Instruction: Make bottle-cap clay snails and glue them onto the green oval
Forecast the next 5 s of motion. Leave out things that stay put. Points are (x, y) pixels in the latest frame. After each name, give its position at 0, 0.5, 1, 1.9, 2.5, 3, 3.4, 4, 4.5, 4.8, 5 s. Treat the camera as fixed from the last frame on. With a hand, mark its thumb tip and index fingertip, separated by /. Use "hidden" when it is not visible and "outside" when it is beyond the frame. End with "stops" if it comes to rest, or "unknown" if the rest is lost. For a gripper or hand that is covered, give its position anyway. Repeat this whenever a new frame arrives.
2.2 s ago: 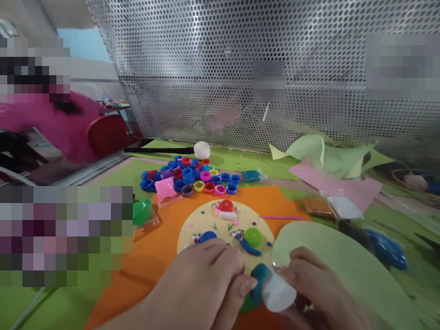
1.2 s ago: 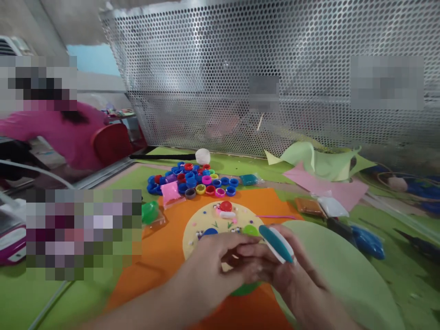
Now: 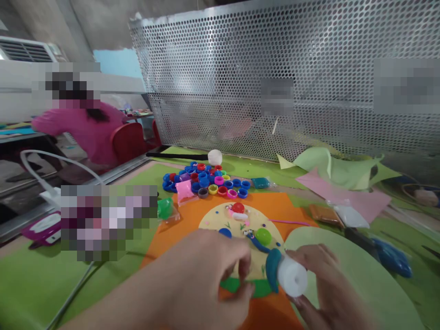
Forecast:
white bottle-cap snail with teal clay body: (287, 275) (289, 294) (283, 306) (284, 289) (278, 303) (281, 287) (279, 284) (278, 286) (274, 294) (278, 289) (278, 290)
left hand: (237, 277)/(239, 282) (281, 310)/(236, 294) outside/(231, 304) outside/(238, 320) outside/(234, 317) outside/(253, 325) outside/(268, 328) (253, 313)/(236, 295) (262, 277)/(244, 277) (265, 286)/(270, 258) (264, 279)/(264, 268)
right hand: (292, 275)/(288, 258) (292, 305)/(285, 274) (285, 318)/(279, 284) (293, 302)/(286, 276) (285, 314)/(278, 284) (289, 295)/(286, 276) (285, 286)/(285, 269) (283, 284)/(281, 275) (282, 300)/(275, 281) (289, 293)/(281, 272) (288, 293)/(280, 270)

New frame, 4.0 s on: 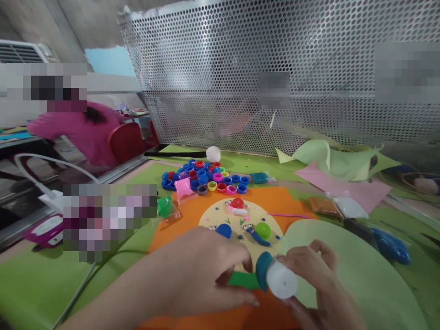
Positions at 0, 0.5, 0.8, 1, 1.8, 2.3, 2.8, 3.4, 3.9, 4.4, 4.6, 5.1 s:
white bottle-cap snail with teal clay body: (277, 278) (273, 286) (277, 281) (277, 281) (293, 227) (297, 254) stops
bag of teal clay: (259, 178) (259, 178) (259, 178) (259, 178) (259, 178) (259, 178) (259, 178) (259, 178) (252, 176) (211, 191) (203, 210) (219, 230)
left hand: (253, 305)/(236, 288) (260, 270)/(243, 270) (263, 278)/(268, 251) (262, 272)/(263, 261) (191, 183)/(190, 180) (186, 181)/(187, 188) (202, 192)/(199, 194) (211, 200)/(198, 210) (206, 198)/(207, 205) (231, 204)/(222, 221) (240, 220)/(227, 240) (245, 237)/(217, 259)
right hand: (282, 276)/(279, 267) (281, 291)/(273, 274) (287, 284)/(279, 264) (286, 284)/(278, 263) (299, 235)/(295, 226) (351, 234)/(336, 222) (340, 233)/(341, 217) (276, 183)/(280, 179) (262, 177)/(265, 176) (248, 188)/(251, 202) (243, 235)/(253, 259) (251, 247)/(262, 267)

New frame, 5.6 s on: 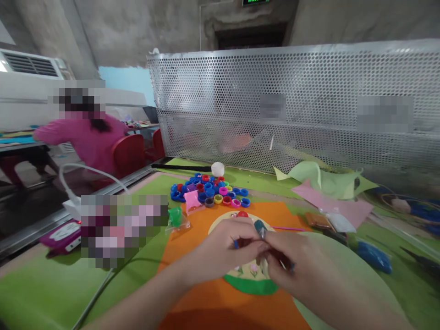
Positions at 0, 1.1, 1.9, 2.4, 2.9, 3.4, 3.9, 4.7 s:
bag of teal clay: (261, 229) (284, 237) (282, 244) (289, 238) (284, 250) (281, 248) (293, 242) (289, 245)
left hand: (264, 245)/(254, 265) (258, 232)/(257, 237) (255, 232)/(261, 239) (225, 202)/(234, 204) (249, 231)/(262, 236) (249, 236)/(254, 245) (249, 227)/(253, 228) (247, 227)/(259, 231)
right hand: (274, 256)/(284, 269) (270, 248)/(274, 228) (269, 257)/(274, 239) (273, 249)/(277, 223) (267, 264)/(272, 237) (268, 264)/(277, 244) (274, 255)/(285, 233) (271, 257)/(282, 236)

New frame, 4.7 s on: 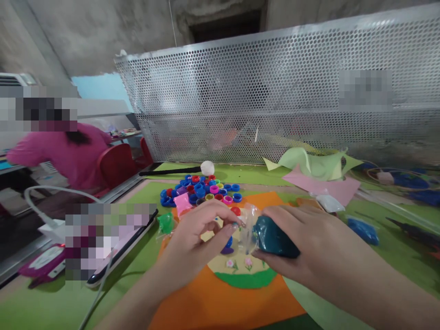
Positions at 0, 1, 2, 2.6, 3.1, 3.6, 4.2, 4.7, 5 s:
bag of teal clay: (272, 237) (264, 248) (276, 220) (275, 232) (276, 236) (269, 241) (268, 251) (277, 224) (293, 203)
small bit of teal clay: (239, 225) hidden hidden hidden (240, 235) hidden hidden hidden hidden
left hand: (230, 225)/(240, 228) (241, 237)/(243, 251) (230, 224)/(233, 207) (235, 227)/(235, 215) (243, 234)/(236, 234) (250, 248)/(237, 249) (250, 247)/(242, 267) (253, 251)/(244, 256) (243, 245)/(251, 245)
right hand: (259, 251)/(267, 228) (262, 255)/(271, 249) (268, 217)/(264, 220) (265, 216)/(266, 227) (260, 212)/(265, 232) (259, 218)/(264, 238) (258, 226)/(254, 253) (261, 214)/(263, 225) (280, 187)/(286, 186)

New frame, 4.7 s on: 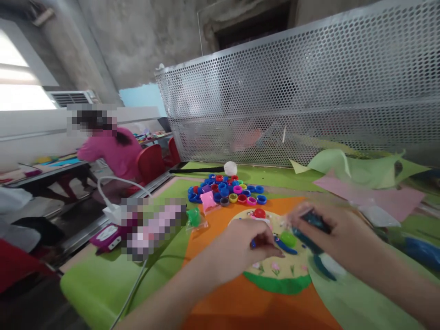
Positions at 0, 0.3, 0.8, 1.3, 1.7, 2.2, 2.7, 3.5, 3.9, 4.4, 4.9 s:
bag of teal clay: (311, 229) (328, 209) (290, 201) stops
left hand: (283, 253)/(274, 256) (272, 245)/(281, 247) (282, 244)/(286, 246) (283, 237)/(265, 207) (283, 233)/(260, 199) (275, 223)/(266, 195) (280, 234)/(269, 204) (277, 224)/(273, 208) (280, 225)/(278, 220) (291, 251)/(280, 228) (288, 245)/(280, 223)
right hand: (293, 216)/(295, 228) (313, 191)/(320, 190) (297, 206)/(294, 194) (287, 236)/(278, 231) (299, 239)/(280, 238) (311, 238)/(295, 236) (304, 225)/(305, 242) (331, 267)/(329, 278) (331, 295)/(334, 311) (327, 280)/(328, 288) (334, 259)/(326, 252)

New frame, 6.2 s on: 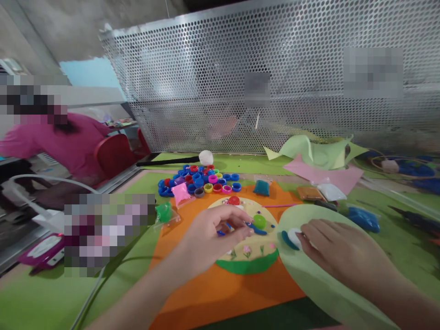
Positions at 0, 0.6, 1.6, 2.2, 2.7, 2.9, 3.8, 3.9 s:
small bit of teal clay: hidden hidden (282, 298) (278, 295) (288, 288) stops
left hand: (253, 231)/(251, 228) (251, 234)/(252, 230) (287, 317)/(300, 305) (281, 305)/(293, 306) (268, 272)/(274, 269) (262, 256)/(270, 256) (253, 234)/(259, 234) (255, 235)/(258, 237)
right hand: (303, 235)/(309, 244) (293, 260)/(293, 270) (285, 271)/(279, 226) (379, 191)/(359, 187) (334, 196)/(335, 183) (317, 211)/(312, 201) (300, 235)/(295, 226) (301, 236)/(294, 226)

